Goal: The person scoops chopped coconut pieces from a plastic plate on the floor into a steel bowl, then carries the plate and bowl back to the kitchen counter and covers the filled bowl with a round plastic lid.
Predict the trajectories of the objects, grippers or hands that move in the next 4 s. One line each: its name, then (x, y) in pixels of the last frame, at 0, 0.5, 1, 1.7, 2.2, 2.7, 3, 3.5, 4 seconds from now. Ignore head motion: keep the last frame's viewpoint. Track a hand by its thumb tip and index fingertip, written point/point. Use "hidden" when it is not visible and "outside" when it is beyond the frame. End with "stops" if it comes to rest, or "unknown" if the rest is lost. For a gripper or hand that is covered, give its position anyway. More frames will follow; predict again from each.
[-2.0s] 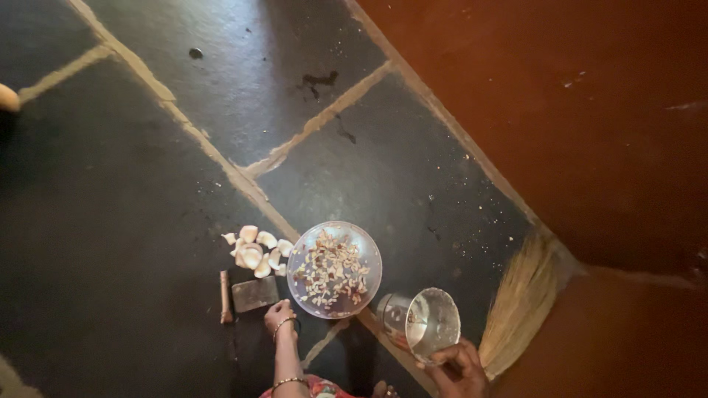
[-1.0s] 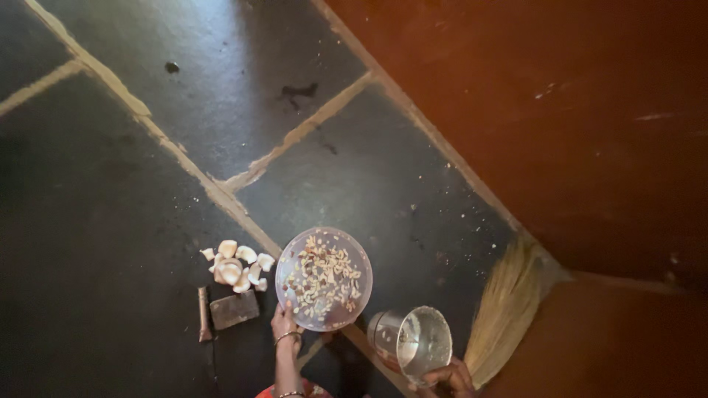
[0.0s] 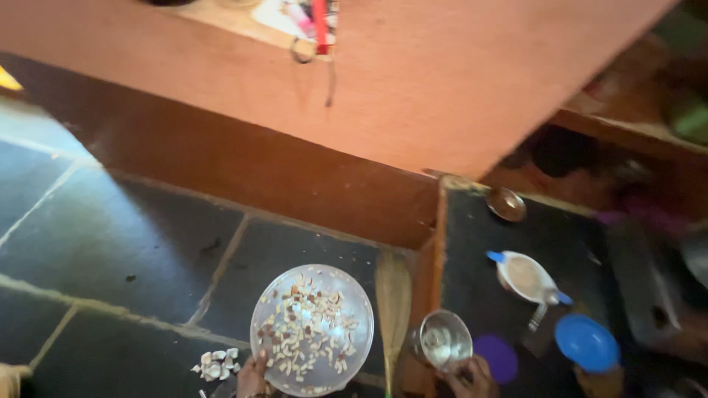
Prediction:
round translucent plastic plate: (312, 329) (381, 321) (397, 332) (421, 335) (415, 333) (414, 332) (406, 328) (409, 327) (429, 342)
deep steel bowl (grinder jar): (442, 339) (513, 343) (525, 348) (555, 338) stops
chopped coconut pieces: (308, 329) (380, 315) (396, 327) (405, 315) (400, 311) (405, 320) (398, 316) (400, 318) (416, 329)
left hand: (266, 346)/(272, 342) (329, 316)/(337, 315) (346, 315)/(354, 317) (373, 303)/(381, 307) (370, 299)/(377, 303) (368, 300)/(375, 303) (361, 299)/(366, 303) (364, 299)/(368, 303) (386, 305)/(392, 307)
right hand: (442, 362)/(453, 359) (479, 357)/(495, 363) (485, 367)/(510, 363) (411, 338)/(454, 310) (417, 332)/(429, 326) (506, 324)/(496, 327) (523, 318)/(513, 317) (514, 315)/(510, 315) (459, 297)/(468, 282)

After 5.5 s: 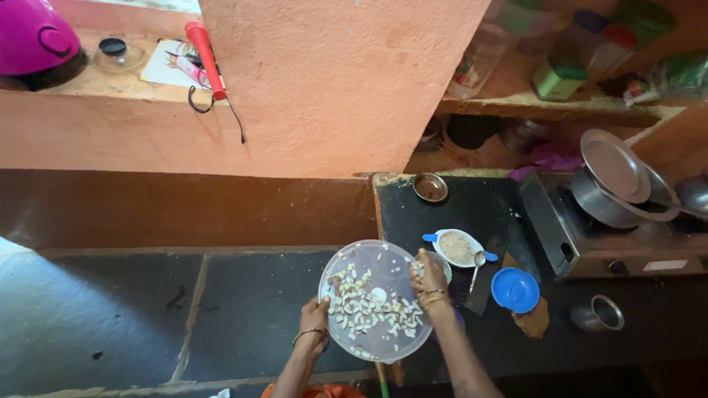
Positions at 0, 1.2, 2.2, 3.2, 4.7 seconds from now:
round translucent plastic plate: (377, 301) (381, 297) (389, 299) (389, 299) (384, 287)
chopped coconut pieces: (370, 307) (374, 303) (373, 303) (366, 300) (362, 292)
left hand: (327, 297)/(336, 296) (332, 295)/(339, 295) (339, 289)/(346, 287) (340, 288)/(348, 285) (334, 285)/(343, 284)
right hand: (422, 251)/(418, 262) (406, 245)/(400, 240) (387, 248)/(379, 249) (374, 251)/(367, 251) (345, 299)/(352, 272)

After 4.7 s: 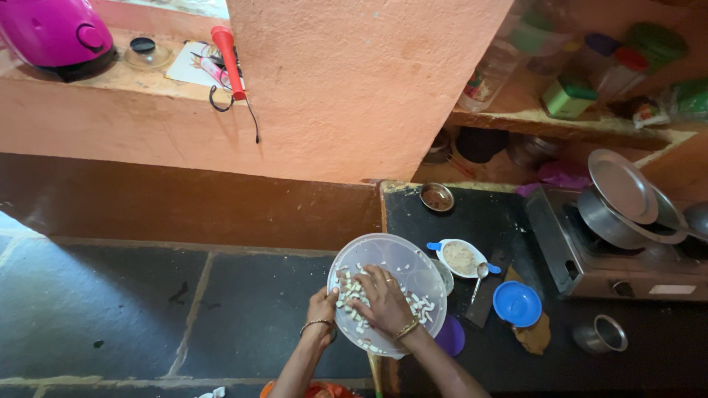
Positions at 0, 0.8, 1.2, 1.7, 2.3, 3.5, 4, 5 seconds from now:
round translucent plastic plate: (387, 294) (388, 296) (372, 286) (372, 278) (384, 279) (394, 280) (395, 282) (372, 276)
chopped coconut pieces: (365, 297) (384, 307) (371, 298) (370, 289) (383, 291) (370, 287) (386, 293) (363, 286)
left hand: (337, 289)/(346, 288) (340, 290)/(347, 290) (325, 287)/(331, 286) (327, 283)/(332, 283) (340, 286)/(344, 284) (349, 286)/(354, 287) (349, 288)/(354, 285) (326, 287)/(332, 286)
right hand: (348, 302)/(356, 275) (443, 251)/(441, 259) (460, 251)/(455, 257) (445, 253)/(440, 256) (438, 245)/(430, 254) (388, 295)/(396, 281) (441, 246)/(438, 258) (452, 255)/(441, 259)

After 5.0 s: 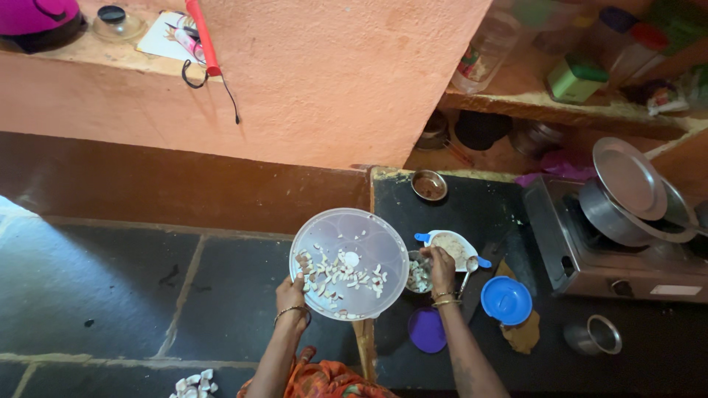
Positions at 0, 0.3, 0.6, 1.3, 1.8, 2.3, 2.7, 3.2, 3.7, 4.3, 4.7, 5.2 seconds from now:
round translucent plastic plate: (350, 264) (353, 267) (364, 274) (362, 276) (365, 281) (362, 281) (359, 277) (361, 277) (381, 286) (377, 281) (381, 283) (375, 274)
chopped coconut pieces: (340, 274) (344, 278) (353, 284) (350, 285) (353, 290) (352, 290) (349, 286) (351, 286) (350, 297) (361, 294) (367, 292) (361, 281)
left hand: (301, 273)/(308, 273) (305, 275)/(311, 272) (316, 278)/(322, 277) (313, 279)/(320, 275) (316, 280)/(322, 278) (316, 281)/(323, 279) (313, 280)/(319, 278) (315, 278)/(321, 276) (327, 278)/(339, 275) (321, 276)/(334, 275) (325, 277)/(337, 273) (317, 270)/(331, 270)
right hand: (434, 245)/(422, 250) (428, 249)/(425, 244) (420, 250)/(406, 234) (415, 259)/(407, 249) (422, 288)/(417, 275) (414, 285)/(411, 272) (415, 276)/(416, 269) (423, 253)/(423, 250) (338, 276)/(336, 256) (341, 288)/(338, 275) (330, 292)/(333, 276) (363, 269)/(368, 244)

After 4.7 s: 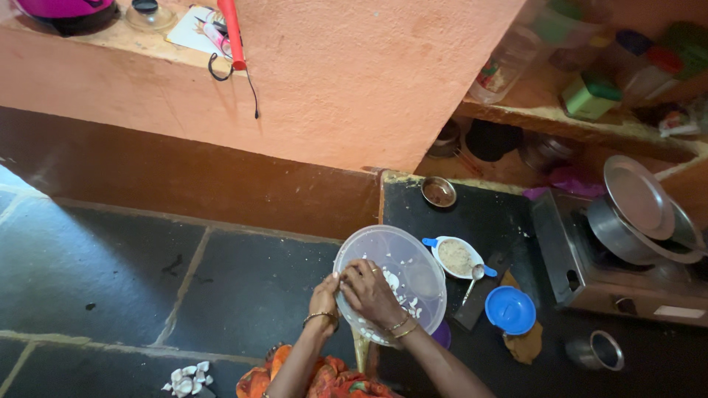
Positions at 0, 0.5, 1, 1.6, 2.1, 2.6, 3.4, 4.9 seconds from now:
round translucent plastic plate: (389, 285) (384, 275) (386, 275) (382, 283) (356, 265) (361, 263) (381, 263) (361, 240)
chopped coconut pieces: (378, 291) (372, 281) (379, 287) (391, 294) (368, 276) (372, 275) (369, 269) (362, 257)
left hand: (335, 276)/(346, 273) (327, 268)/(341, 268) (331, 269)/(343, 270) (327, 277)/(339, 276) (305, 273)/(315, 271) (310, 270)/(319, 267) (328, 266)/(339, 265) (314, 236)/(323, 238)
right hand: (342, 289)/(345, 273) (375, 269)/(380, 245) (354, 283)/(364, 277) (438, 241)/(441, 258) (465, 246)/(458, 257) (438, 257)/(437, 249) (354, 280)/(366, 255) (439, 260)/(431, 260)

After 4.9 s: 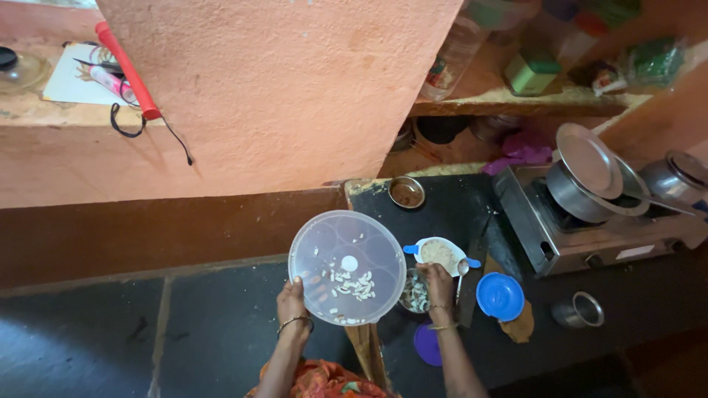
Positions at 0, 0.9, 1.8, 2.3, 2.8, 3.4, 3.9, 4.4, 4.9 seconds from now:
round translucent plastic plate: (347, 268) (380, 270) (389, 284) (388, 284) (377, 276) (354, 262) (356, 261) (360, 260) (384, 273)
chopped coconut pieces: (353, 284) (363, 277) (379, 286) (385, 281) (440, 273) (418, 295) (418, 295) (418, 295) hidden
left hand: (297, 278)/(307, 276) (329, 274)/(339, 273) (339, 279)/(349, 281) (338, 278)/(349, 282) (325, 276)/(335, 277) (301, 271)/(313, 267) (303, 270)/(314, 266) (309, 269)/(319, 266) (336, 278)/(344, 276)
right hand: (429, 265)/(421, 266) (353, 285)/(376, 251) (370, 279)/(377, 281) (381, 270)/(386, 276) (442, 248)/(444, 260) (439, 259)/(432, 267) (436, 258)/(430, 267) (437, 273)/(432, 264) (386, 297)/(394, 269)

